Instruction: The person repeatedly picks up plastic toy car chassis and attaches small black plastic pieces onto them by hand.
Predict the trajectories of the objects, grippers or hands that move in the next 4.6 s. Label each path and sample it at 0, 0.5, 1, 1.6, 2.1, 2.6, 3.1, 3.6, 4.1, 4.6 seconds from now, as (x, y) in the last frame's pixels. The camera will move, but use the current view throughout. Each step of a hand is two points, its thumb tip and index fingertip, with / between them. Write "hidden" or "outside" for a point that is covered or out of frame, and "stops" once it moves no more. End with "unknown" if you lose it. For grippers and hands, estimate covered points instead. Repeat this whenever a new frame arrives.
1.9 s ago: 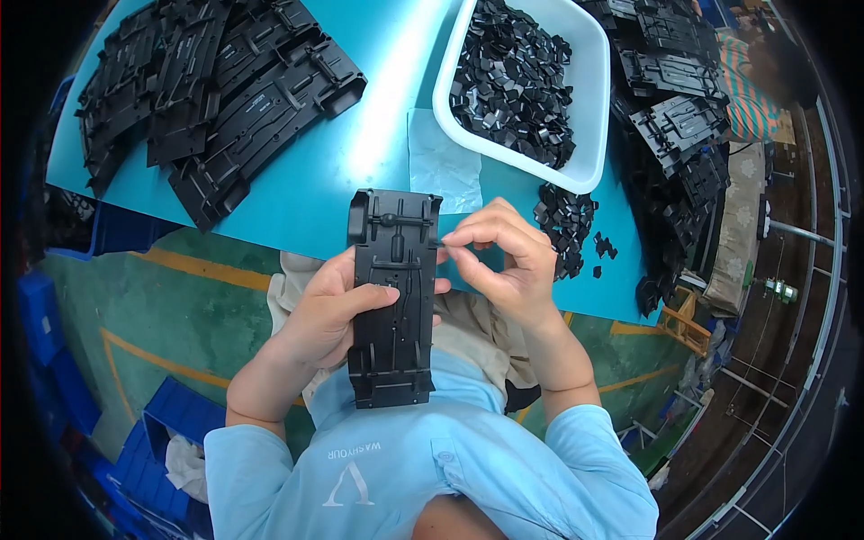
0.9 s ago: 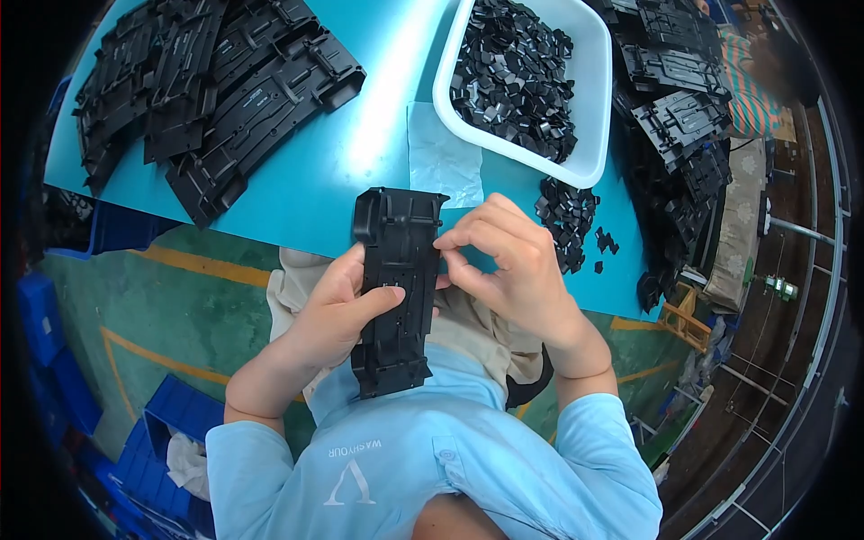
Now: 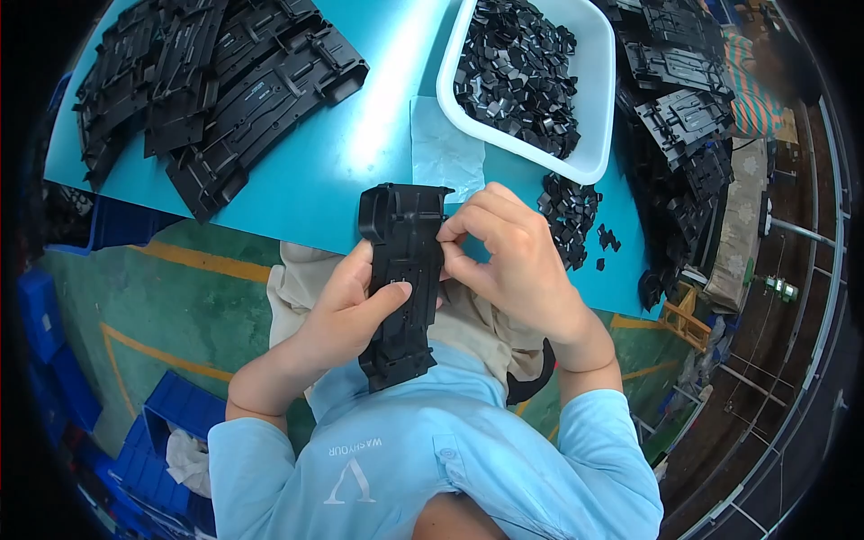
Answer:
black toy car chassis: (404, 286) (400, 284) (401, 286) (400, 285) (374, 267) (373, 268) (374, 269) (381, 271) stops
small black plastic piece: hidden hidden hidden hidden hidden (563, 193) (565, 202) (467, 186) (452, 163) (447, 163)
left hand: (408, 287)/(420, 252) (405, 284)/(416, 242) (406, 290)/(419, 245) (406, 288)/(419, 245) (375, 265)/(391, 206) (375, 264)/(388, 206) (376, 263)/(392, 205) (385, 262)/(400, 207) stops
right hand: (453, 248)/(455, 236) (456, 248)/(457, 233) (451, 253)/(458, 244) (449, 254)/(456, 241) (581, 204)/(586, 190) (569, 203)/(572, 192) (565, 210)/(570, 199) (480, 198)/(478, 182) (464, 175)/(464, 161) (459, 172)/(452, 158)

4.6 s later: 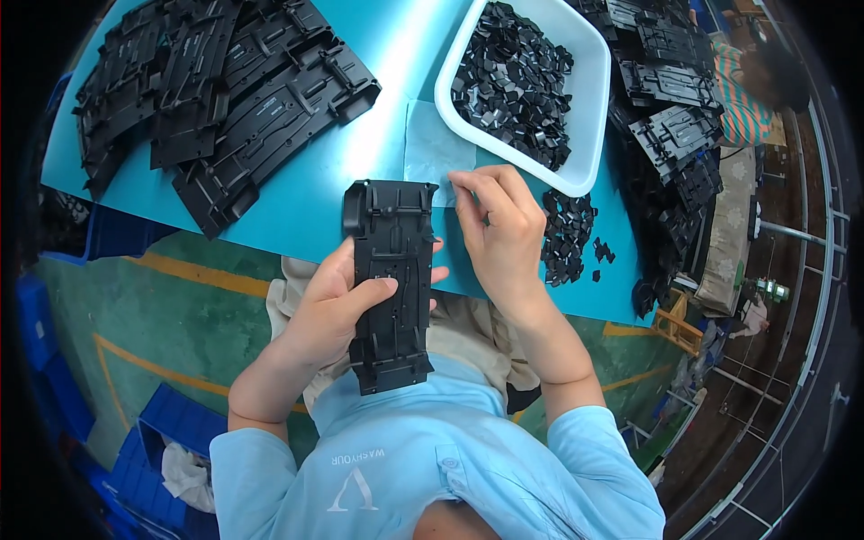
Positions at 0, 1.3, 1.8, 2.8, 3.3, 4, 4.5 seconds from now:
black toy car chassis: (391, 286) (397, 284) (406, 295) (414, 296) (411, 291) (413, 290) (424, 297)
small black plastic piece: (451, 181) (418, 229) (391, 253) (393, 258) (398, 272) (396, 261) hidden
left hand: (396, 278)/(409, 226) (400, 295)/(421, 245) (409, 309)/(422, 258) (417, 309)/(434, 264) (414, 304)/(423, 258) (424, 300)/(432, 245) (436, 309)/(440, 249)
right hand: (462, 189)/(456, 176) (432, 236)/(427, 222) (415, 256)/(406, 248) (420, 258)/(410, 251) (419, 270)/(415, 265) (417, 265)/(414, 254) (421, 269)/(417, 250)

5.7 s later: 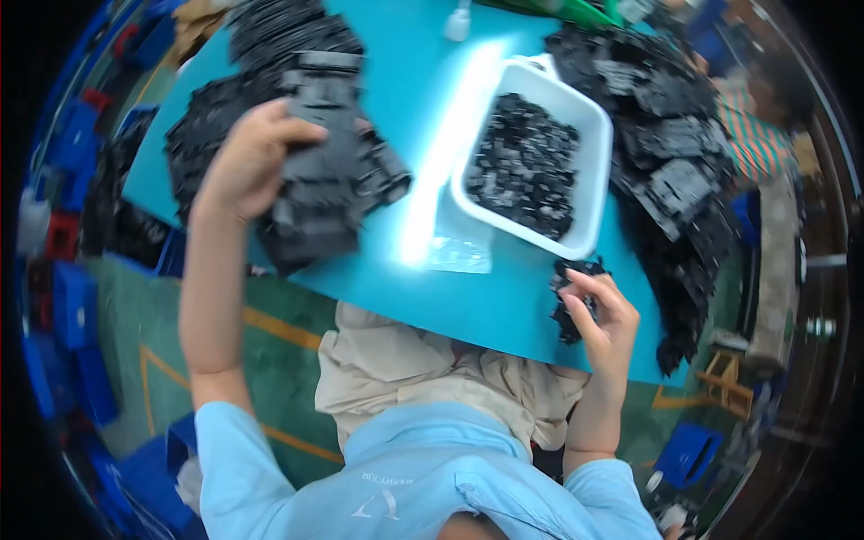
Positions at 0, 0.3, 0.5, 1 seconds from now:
black toy car chassis: (320, 159) (367, 103) stops
left hand: (318, 127)/(336, 109) (237, 84)/(235, 81) (217, 94)/(223, 85) (300, 173)/(309, 124)
right hand: (566, 301)/(569, 274) (619, 291)/(625, 272) (681, 287)/(691, 277) (717, 294)/(730, 288)

